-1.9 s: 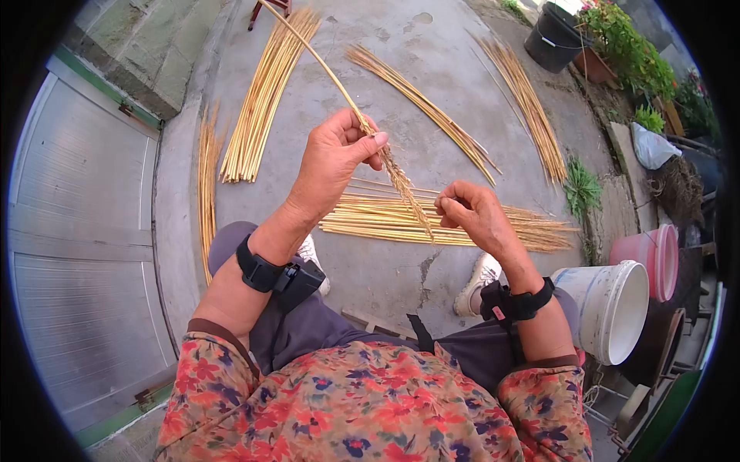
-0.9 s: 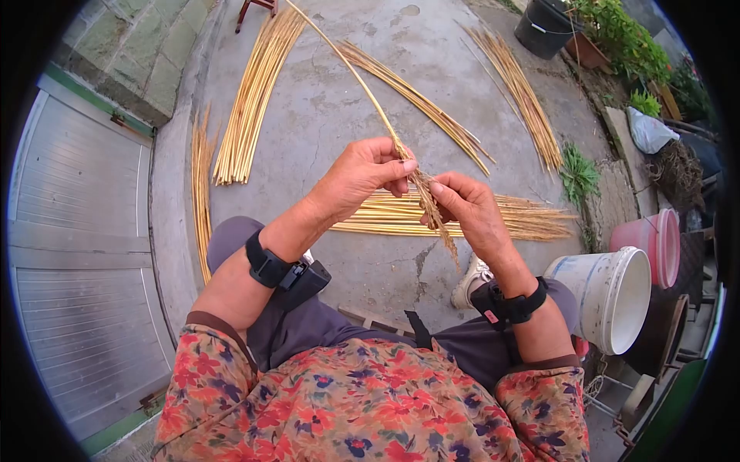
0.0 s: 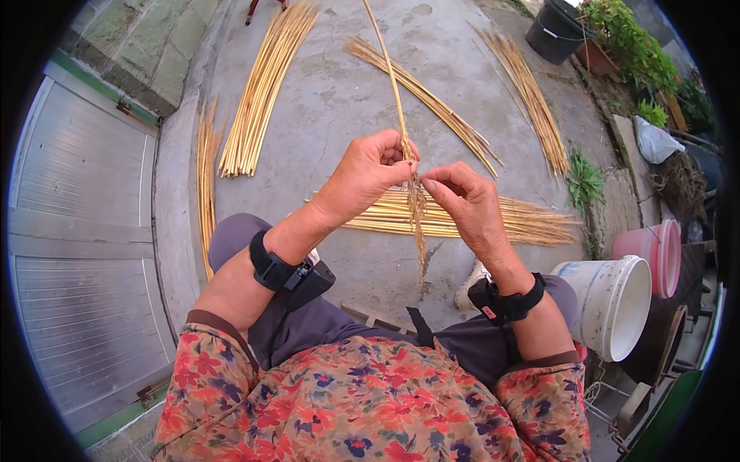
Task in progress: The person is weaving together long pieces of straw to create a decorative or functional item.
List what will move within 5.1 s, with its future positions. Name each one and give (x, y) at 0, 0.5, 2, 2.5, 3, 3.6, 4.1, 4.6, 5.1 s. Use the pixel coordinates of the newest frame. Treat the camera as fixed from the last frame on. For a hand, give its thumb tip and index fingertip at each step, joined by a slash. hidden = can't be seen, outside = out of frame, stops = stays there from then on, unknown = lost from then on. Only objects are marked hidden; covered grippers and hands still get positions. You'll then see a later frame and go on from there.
long straw stalk with seed head: (401, 119) (404, 122) (406, 117) (406, 119) (386, 108) (406, 120) (388, 117) (393, 118) (383, 116)
left hand: (415, 166)/(417, 160) (411, 170)/(409, 166) (423, 168)/(425, 159) (418, 167)/(418, 161) (406, 152)/(405, 146) (423, 167)/(425, 163) (412, 163)/(413, 160) (413, 164)/(414, 159) (406, 166)/(405, 162)
right hand: (427, 187)/(427, 179) (419, 184)/(420, 183) (434, 191)/(432, 181) (425, 180)/(423, 184) (430, 186)/(429, 193) (427, 181)/(427, 157) (422, 176)/(420, 154) (421, 181)/(417, 166) (474, 166)/(472, 162)

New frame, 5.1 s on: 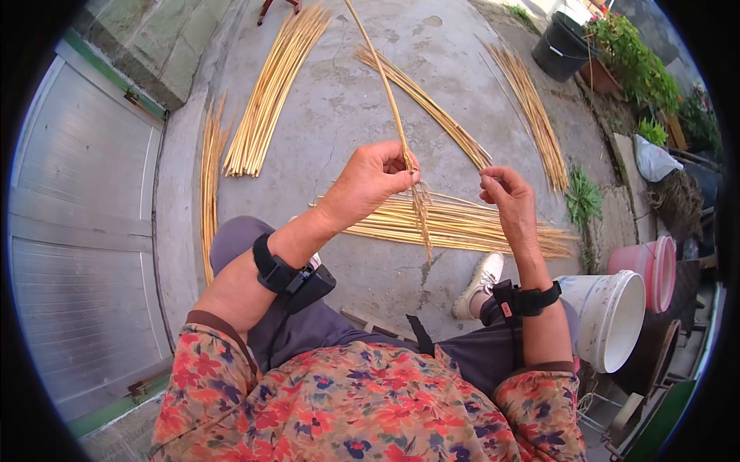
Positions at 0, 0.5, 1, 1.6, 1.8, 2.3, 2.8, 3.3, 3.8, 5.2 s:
long straw stalk with seed head: (400, 127) (419, 135) (408, 136) (410, 141) (411, 141) (388, 122) (429, 152) (488, 145) (486, 149) (462, 145)
left hand: (419, 177)/(418, 173) (433, 190)/(432, 185) (424, 183)/(424, 180) (425, 184)/(423, 182) (424, 187)/(423, 184) (408, 164)/(409, 161) (433, 192)/(439, 199) (432, 180)/(439, 191) (443, 201)/(445, 206) (423, 196)/(428, 199)
right hand: (481, 180)/(479, 176) (448, 193)/(446, 184) (452, 190)/(434, 198) (433, 202)/(426, 209) (432, 203)/(429, 212) (438, 209)/(435, 216) (453, 178)/(440, 180) (475, 157)/(463, 167) (470, 164)/(460, 173) (450, 166)/(434, 170)

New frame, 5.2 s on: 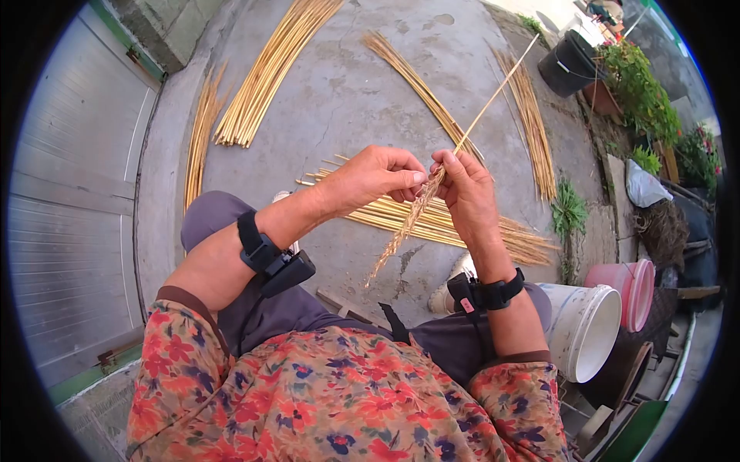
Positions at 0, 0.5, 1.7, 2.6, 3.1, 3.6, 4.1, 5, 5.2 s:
long straw stalk with seed head: (466, 135) (454, 132) (449, 132) (454, 148) (457, 147) (460, 147) (464, 148) (467, 147) (469, 151)
left hand: (421, 180)/(425, 184) (415, 186)/(415, 188) (411, 185)/(415, 188) (411, 186)/(411, 186) (413, 184)/(415, 188) (409, 182)/(413, 184) (409, 180)/(413, 182) (412, 180)/(410, 177) (411, 177)/(408, 172)
right hand: (451, 154)/(434, 157) (436, 155)/(424, 163) (437, 151)/(424, 155) (427, 173)/(424, 167) (425, 176)/(424, 166) (423, 176)/(425, 166) (424, 177)/(426, 168) (434, 165)/(430, 162) (436, 165)/(430, 161)

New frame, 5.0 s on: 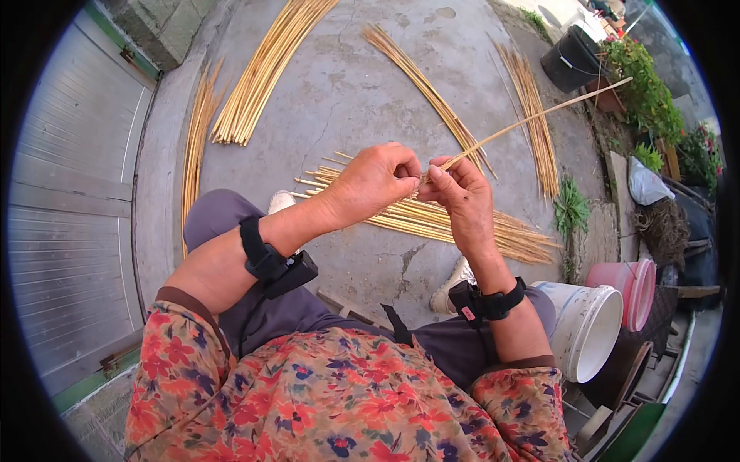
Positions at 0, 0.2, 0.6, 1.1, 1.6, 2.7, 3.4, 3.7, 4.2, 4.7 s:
long straw stalk with seed head: (472, 149) (474, 153) (472, 151) (471, 149) (491, 149) (475, 147) (473, 149) (492, 147) (480, 148) (468, 148)
left hand: (413, 184)/(412, 180) (413, 180)/(409, 175) (415, 182)/(412, 177) (415, 182)/(412, 179) (399, 175)/(391, 177) (415, 181)/(415, 192) (408, 188)/(408, 190) (371, 196)/(367, 191) (406, 189)/(406, 187) (406, 190)/(407, 189)
right hand: (437, 168)/(433, 164) (439, 168)/(433, 164) (433, 170)/(428, 167) (428, 172)/(424, 171) (456, 162)/(449, 162) (448, 168)/(440, 164) (441, 170)/(436, 166) (463, 163)/(457, 161) unknown

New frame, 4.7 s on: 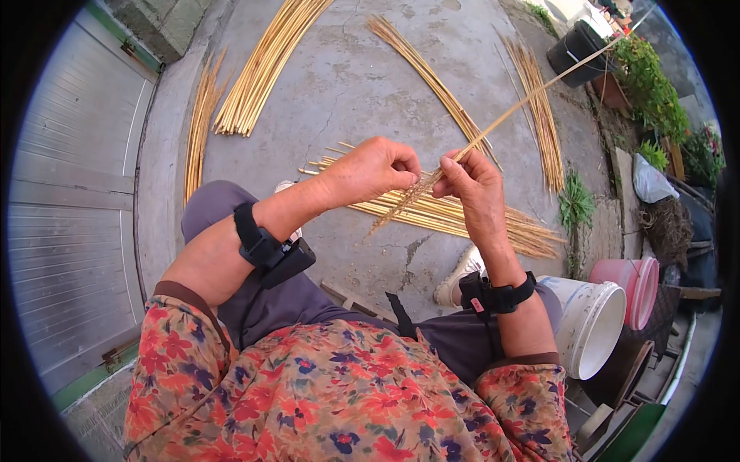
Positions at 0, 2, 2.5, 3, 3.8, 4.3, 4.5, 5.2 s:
long straw stalk with seed head: (476, 140) (484, 142) (487, 141) (506, 138) (481, 137) (481, 137) (480, 137) (508, 138)
left hand: (414, 181)/(414, 180) (423, 186)/(422, 188) (419, 181)/(418, 180) (396, 188)/(389, 186) (421, 178)/(417, 184) (418, 176)/(417, 183) (418, 180)/(417, 186) (397, 173)/(386, 177)
right hand: (445, 159)/(442, 161) (456, 157)/(451, 159) (457, 157)/(452, 158) (472, 153)/(466, 151) (451, 158)/(444, 155) (450, 157)/(442, 157) (449, 157)/(441, 157) (479, 148)/(471, 146)

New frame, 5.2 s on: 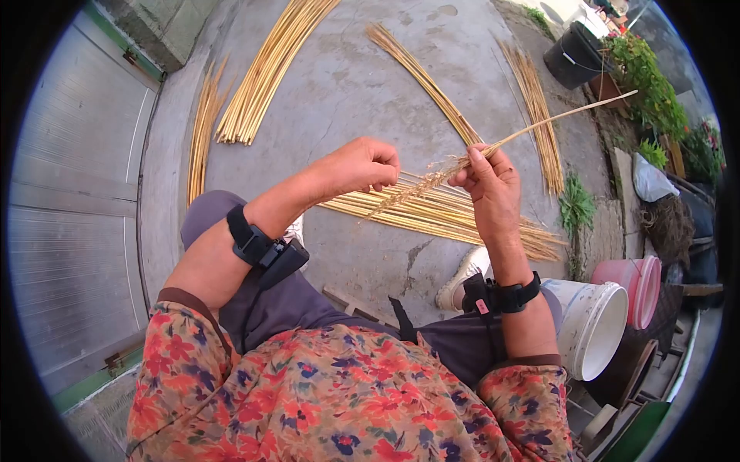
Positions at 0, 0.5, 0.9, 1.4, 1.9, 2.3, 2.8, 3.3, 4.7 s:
long straw stalk with seed head: (502, 142) (489, 141) (483, 142) (485, 142) (486, 143) (511, 148) (487, 147) (474, 144) (460, 143)
left hand: (394, 180)/(384, 184) (409, 185)/(413, 183) (411, 177)/(411, 179) (411, 179)/(409, 185) (401, 175)/(402, 182) (387, 191)/(371, 193) (425, 194)/(427, 191) (417, 191)/(417, 190) (418, 194)/(420, 190)
right hand: (473, 153)/(466, 151) (458, 156)/(452, 153) (454, 157)/(447, 154) (455, 158)/(448, 157) (449, 162)/(445, 160) (494, 156)/(483, 151) (471, 160)/(461, 155) (450, 160)/(445, 159) (440, 165)/(436, 174)

